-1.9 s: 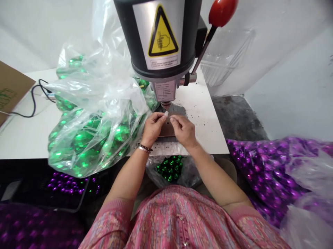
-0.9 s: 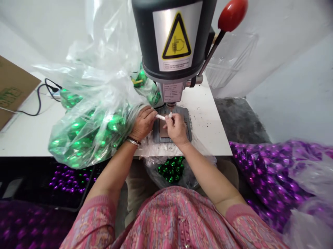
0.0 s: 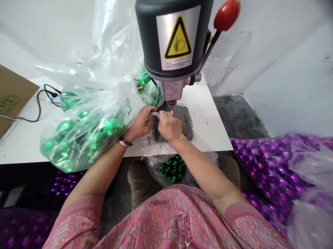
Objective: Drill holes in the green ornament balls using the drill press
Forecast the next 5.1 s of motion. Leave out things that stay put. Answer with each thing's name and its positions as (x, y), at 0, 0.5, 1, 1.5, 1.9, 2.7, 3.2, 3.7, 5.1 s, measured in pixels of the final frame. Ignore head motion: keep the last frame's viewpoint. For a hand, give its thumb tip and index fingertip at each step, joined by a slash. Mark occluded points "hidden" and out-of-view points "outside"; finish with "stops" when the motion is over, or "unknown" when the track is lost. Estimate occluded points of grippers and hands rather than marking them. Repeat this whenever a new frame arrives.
clear plastic bag of green balls: (94, 116) (86, 111) (96, 116) (102, 116) (102, 115) (106, 117) stops
left hand: (155, 116)/(158, 112) (158, 120)/(157, 122) (157, 118)/(159, 115) (169, 120)/(165, 125) (168, 119)/(166, 123) (166, 116)/(165, 122) (168, 115)/(170, 117) (170, 117)/(171, 120) (170, 112)/(170, 115)
right hand: (158, 114)/(160, 115) (162, 122)/(158, 115) (163, 117)/(161, 112) (171, 119)/(170, 112) (168, 116)/(170, 118) (171, 118)/(166, 112) (170, 116)/(171, 117) (171, 118)/(170, 118) (173, 114)/(171, 115)

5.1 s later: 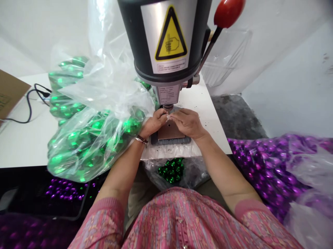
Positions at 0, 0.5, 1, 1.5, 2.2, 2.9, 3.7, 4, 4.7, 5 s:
left hand: (167, 114)/(167, 118) (166, 117)/(166, 117) (167, 117)/(169, 119) (165, 119)/(164, 118) (166, 118)/(167, 117) (166, 119)/(168, 120) (167, 125)/(167, 119) (162, 123)/(164, 120) (166, 121)/(168, 122) (158, 146)/(163, 141)
right hand: (170, 117)/(168, 118) (168, 123)/(168, 124) (169, 119)/(167, 114) (166, 118)/(166, 119) (170, 119)/(168, 116) (174, 120)/(171, 121) (164, 117)/(166, 117) (164, 112)/(166, 117) (172, 119)/(170, 117) (173, 127)/(170, 127)

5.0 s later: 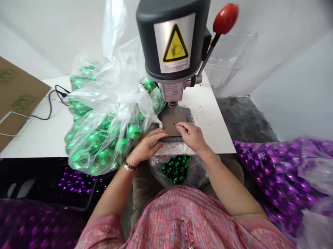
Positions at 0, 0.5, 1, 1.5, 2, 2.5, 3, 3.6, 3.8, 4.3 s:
clear plastic bag of green balls: (110, 116) (105, 115) (83, 122) (91, 124) (90, 128) (97, 132) (100, 136) (92, 135) (91, 138) (89, 144)
left hand: (162, 141)/(167, 137) (122, 111)/(114, 105) unknown
right hand: (177, 125)/(174, 125) (149, 120)/(147, 114) (156, 134)/(151, 135) (125, 129)/(129, 130) (130, 153)/(130, 146) (138, 126)/(137, 123) (170, 149)/(166, 151) (155, 129)/(153, 123) (164, 133)/(159, 132) (182, 153)/(180, 152)

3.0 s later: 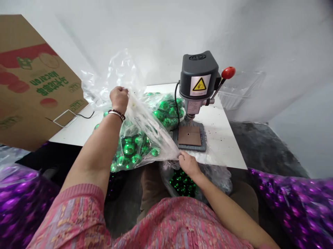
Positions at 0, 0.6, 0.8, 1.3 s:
left hand: (125, 89)/(128, 89) (154, 130)/(155, 129) (139, 116)/(143, 115) (109, 118)/(115, 117)
right hand: (183, 154)/(180, 157) (174, 134)/(172, 130) (181, 138)/(177, 137) (195, 156)/(193, 157)

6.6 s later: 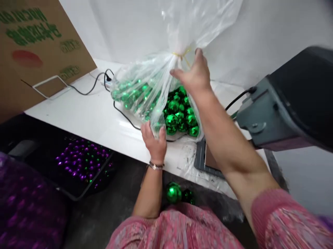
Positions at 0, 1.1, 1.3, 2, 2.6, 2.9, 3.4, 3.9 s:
clear plastic bag of green balls: (159, 100) (165, 106) (165, 106) (168, 108) (160, 119) (158, 117) (160, 117) (156, 114)
shiny green ornament ball: (174, 192) (186, 170) (193, 161) (199, 140) (190, 121) (185, 112) hidden hidden
shiny green ornament ball: hidden (186, 153) (193, 152) hidden hidden hidden hidden hidden
left hand: (165, 136)/(153, 126) (171, 155)/(171, 147) (164, 145)/(156, 138) (153, 134)/(153, 137) (165, 160)/(159, 154) (172, 158)/(164, 149) (158, 154)/(148, 144) (160, 152)/(159, 139)

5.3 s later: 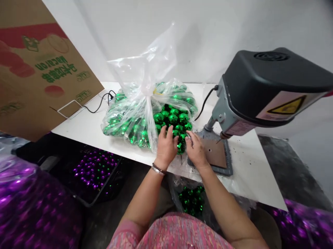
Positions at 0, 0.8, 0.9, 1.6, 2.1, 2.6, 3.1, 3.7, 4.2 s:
shiny green ornament ball: hidden hidden hidden hidden (181, 150) (195, 174) (180, 169) (198, 153) hidden
left hand: (175, 136)/(172, 127) (151, 130)/(155, 129) (154, 133)/(158, 132) (147, 120)/(149, 113) (177, 155)/(176, 148) (200, 181)/(190, 162) (185, 174)/(177, 159) (200, 152)/(192, 140) unknown
right hand: (186, 138)/(185, 131) (172, 136)/(177, 127) (173, 136)/(178, 126) (173, 141)/(179, 129) (179, 154)/(183, 143) (202, 186)/(204, 167) (199, 184)/(194, 178) (213, 198)/(205, 193) (229, 213)/(220, 208)

